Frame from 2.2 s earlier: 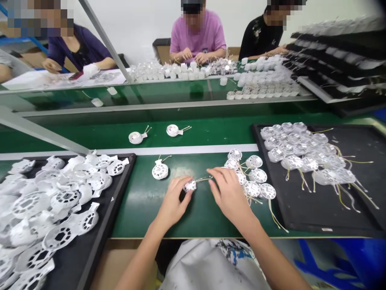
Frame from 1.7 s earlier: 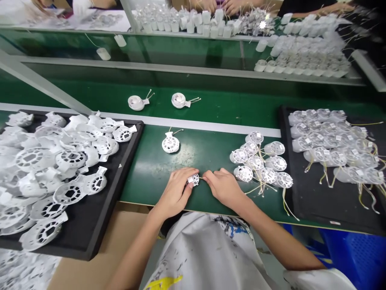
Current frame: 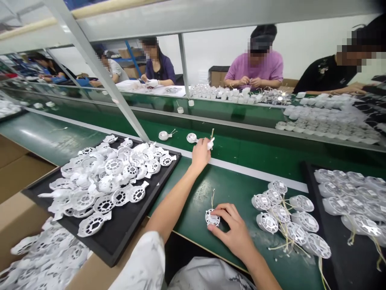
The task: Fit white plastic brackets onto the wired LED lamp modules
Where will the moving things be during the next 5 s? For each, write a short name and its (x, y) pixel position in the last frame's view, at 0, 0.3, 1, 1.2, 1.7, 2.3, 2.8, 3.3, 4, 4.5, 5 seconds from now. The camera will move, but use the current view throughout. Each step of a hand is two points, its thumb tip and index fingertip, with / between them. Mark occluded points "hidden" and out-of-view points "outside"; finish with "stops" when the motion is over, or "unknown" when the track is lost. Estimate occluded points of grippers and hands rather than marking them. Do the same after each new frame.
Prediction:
LED module with white bracket: (209, 145) (217, 147) (179, 143) stops
wired LED lamp module: (212, 217) (212, 214) (212, 210) (214, 216) (215, 218) (221, 216) (211, 151) stops
white plastic bracket: hidden hidden (217, 217) (222, 225) (215, 216) (221, 215) (211, 151) stops
wired LED lamp module: (267, 222) (267, 222) (267, 222) (267, 222) (267, 222) (267, 222) (240, 225) (224, 215) stops
white plastic bracket: (138, 193) (138, 193) (138, 193) (138, 193) (138, 193) (138, 193) (138, 193) (138, 193) (143, 193) (224, 209) (222, 210)
left hand: (209, 152)/(212, 145) (211, 157)/(221, 151) (212, 214)/(210, 195) (211, 224)/(208, 206) (209, 221)/(207, 194) (224, 211)/(225, 204) (224, 175)/(222, 160) (222, 220)/(225, 206) (150, 198)/(149, 186) (215, 219)/(212, 193) (219, 223)/(216, 192)
right hand: (212, 224)/(211, 217) (214, 221)/(211, 213) (217, 229)/(222, 202) (217, 230)/(220, 207) (209, 221)/(208, 204) (217, 224)/(224, 204) (247, 235)/(239, 226) (225, 218)/(224, 210) (229, 220)/(226, 210) (220, 221)/(224, 201) (218, 223)/(219, 204)

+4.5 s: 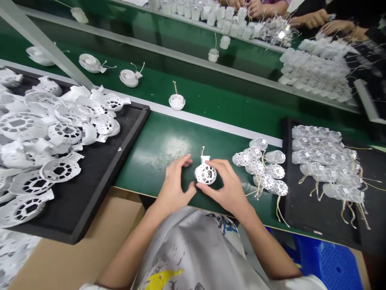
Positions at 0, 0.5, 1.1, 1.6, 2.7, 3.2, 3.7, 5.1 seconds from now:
wired LED lamp module: (203, 175) (203, 175) (210, 175) (197, 102) (126, 82) stops
white plastic bracket: (206, 172) (203, 173) (211, 173) (197, 103) (126, 83) stops
wired LED lamp module: (242, 159) (242, 159) (242, 159) (226, 164) (199, 173) (200, 174) (200, 177) (197, 180)
left hand: (195, 182)/(191, 156) (198, 183)/(196, 154) (209, 173)/(207, 165) (199, 106)/(193, 89) (203, 181)/(208, 162) (200, 182)/(210, 170) (207, 183)/(208, 169) unknown
right hand: (201, 184)/(206, 163) (197, 184)/(200, 167) (198, 186)/(205, 167) (227, 163)/(230, 156) (213, 175)/(207, 170) (209, 172)/(208, 172) (203, 180)/(201, 177) (196, 198)/(196, 187)

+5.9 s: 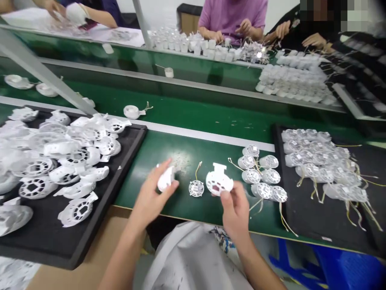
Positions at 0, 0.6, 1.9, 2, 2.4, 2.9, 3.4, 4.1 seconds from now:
wired LED lamp module: (196, 188) (196, 188) (204, 188) (217, 187) (205, 126) (197, 125) stops
white plastic bracket: (219, 182) (216, 178) (205, 187) (219, 185) (205, 127) (197, 125) stops
wired LED lamp module: (252, 176) (252, 176) (252, 176) (252, 176) (246, 176) (215, 188) stops
white plastic bracket: (166, 179) (155, 161) (155, 161) (155, 161) (155, 161) (155, 161) (155, 161) (191, 181)
white plastic bracket: (166, 180) (158, 163) stops
left hand: (174, 182)/(170, 164) (193, 192)/(194, 168) (200, 187)/(201, 177) (212, 183)/(212, 174) (206, 137)/(205, 126) (216, 193)/(217, 180) (167, 174)/(157, 154) (189, 198)/(195, 186)
right hand: (219, 190)/(217, 184) (217, 189)/(218, 173) (197, 201)/(201, 180) (209, 197)/(214, 177) (245, 180)/(244, 177) (216, 191)/(216, 184) (216, 187)/(213, 184) (210, 205)/(203, 198)

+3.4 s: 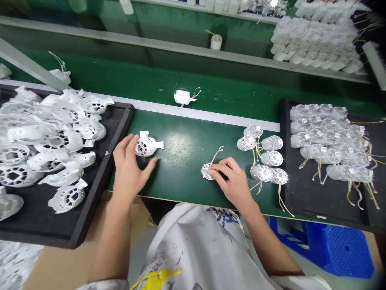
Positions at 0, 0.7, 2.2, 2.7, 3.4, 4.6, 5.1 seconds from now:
wired LED lamp module: (209, 171) (210, 170) (211, 94) (139, 86) stops
white plastic bracket: (144, 145) (185, 166) (211, 96) (139, 87) stops
white plastic bracket: (148, 147) (148, 147) (148, 147) (148, 147) (148, 147) (209, 168) (208, 167)
wired LED lamp module: (247, 143) (247, 143) (248, 143) (239, 148) (212, 167) (210, 170) (208, 169)
left hand: (159, 158)/(145, 137) (184, 182)/(190, 170) (210, 109)/(209, 94) (236, 157)/(244, 144) (210, 174)/(212, 161) (204, 177)/(204, 147) (205, 177)/(204, 147)
right hand: (213, 171)/(210, 169) (205, 190)/(198, 184) (241, 149)/(245, 136) (247, 157)/(246, 140) (209, 172)/(207, 166) (207, 177)/(207, 160) (205, 177)/(205, 159)

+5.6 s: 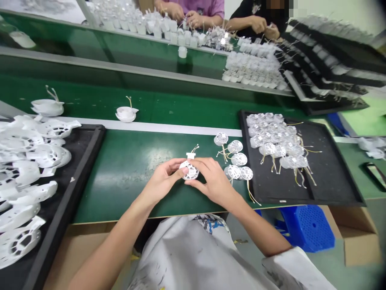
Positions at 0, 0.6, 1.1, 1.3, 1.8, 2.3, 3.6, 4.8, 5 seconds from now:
white plastic bracket: (189, 169) (57, 107) stops
wired LED lamp module: (189, 171) (55, 106) stops
wired LED lamp module: (221, 139) (181, 173) (182, 184) (184, 183) (182, 182) (149, 164) stops
wired LED lamp module: (232, 172) (232, 172) (232, 172) (232, 172) (232, 172) (230, 172) (196, 180) (179, 161) (179, 161)
wired LED lamp module: (239, 160) (239, 160) (239, 160) (239, 160) (239, 160) (239, 160) (239, 160) (204, 187) (203, 181)
wired LED lamp module: (235, 147) (235, 147) (235, 147) (235, 147) (235, 147) (235, 147) (235, 147) (228, 153) (232, 153)
left hand: (187, 166)/(187, 157) (181, 175)/(180, 149) (183, 191)/(185, 175) (185, 189)/(186, 175) (186, 187)/(186, 175) (175, 188)/(176, 180) (198, 183)/(197, 171) (206, 192)/(207, 179) (203, 187)/(203, 174)
right hand: (190, 177)/(189, 159) (191, 176)/(182, 167) (183, 190)/(186, 179) (183, 189)/(184, 178) (184, 182)/(182, 180) (234, 178)/(228, 168) (204, 179)/(200, 176) (229, 156)/(227, 145) (215, 172)/(211, 165)

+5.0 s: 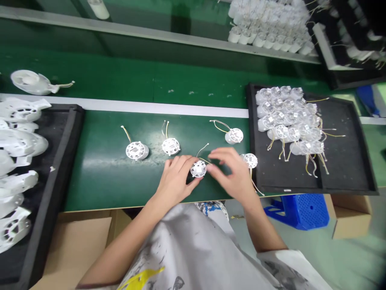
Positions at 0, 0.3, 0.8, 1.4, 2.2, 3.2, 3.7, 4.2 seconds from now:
wired LED lamp module: (137, 151) (137, 151) (137, 151) (135, 152) (136, 175) (115, 168) stops
wired LED lamp module: (198, 168) (199, 170) (201, 165) (203, 159) stops
white plastic bracket: outside outside outside (132, 181) (119, 182) (108, 168) (114, 165) (114, 165)
white plastic bracket: hidden hidden outside outside outside outside (158, 152) (162, 147)
left hand: (198, 176)/(198, 161) (199, 179)/(198, 163) outside (130, 176)/(123, 155) (129, 186)/(101, 160) (14, 229)/(4, 224) (170, 162)/(151, 139) (171, 159)/(151, 130)
right hand: (211, 161)/(207, 152) (197, 175)/(194, 170) (199, 173)/(202, 161) (150, 191)/(148, 174) (122, 195)/(119, 172) (98, 188)/(100, 160) (163, 163)/(166, 139) (165, 160)/(162, 142)

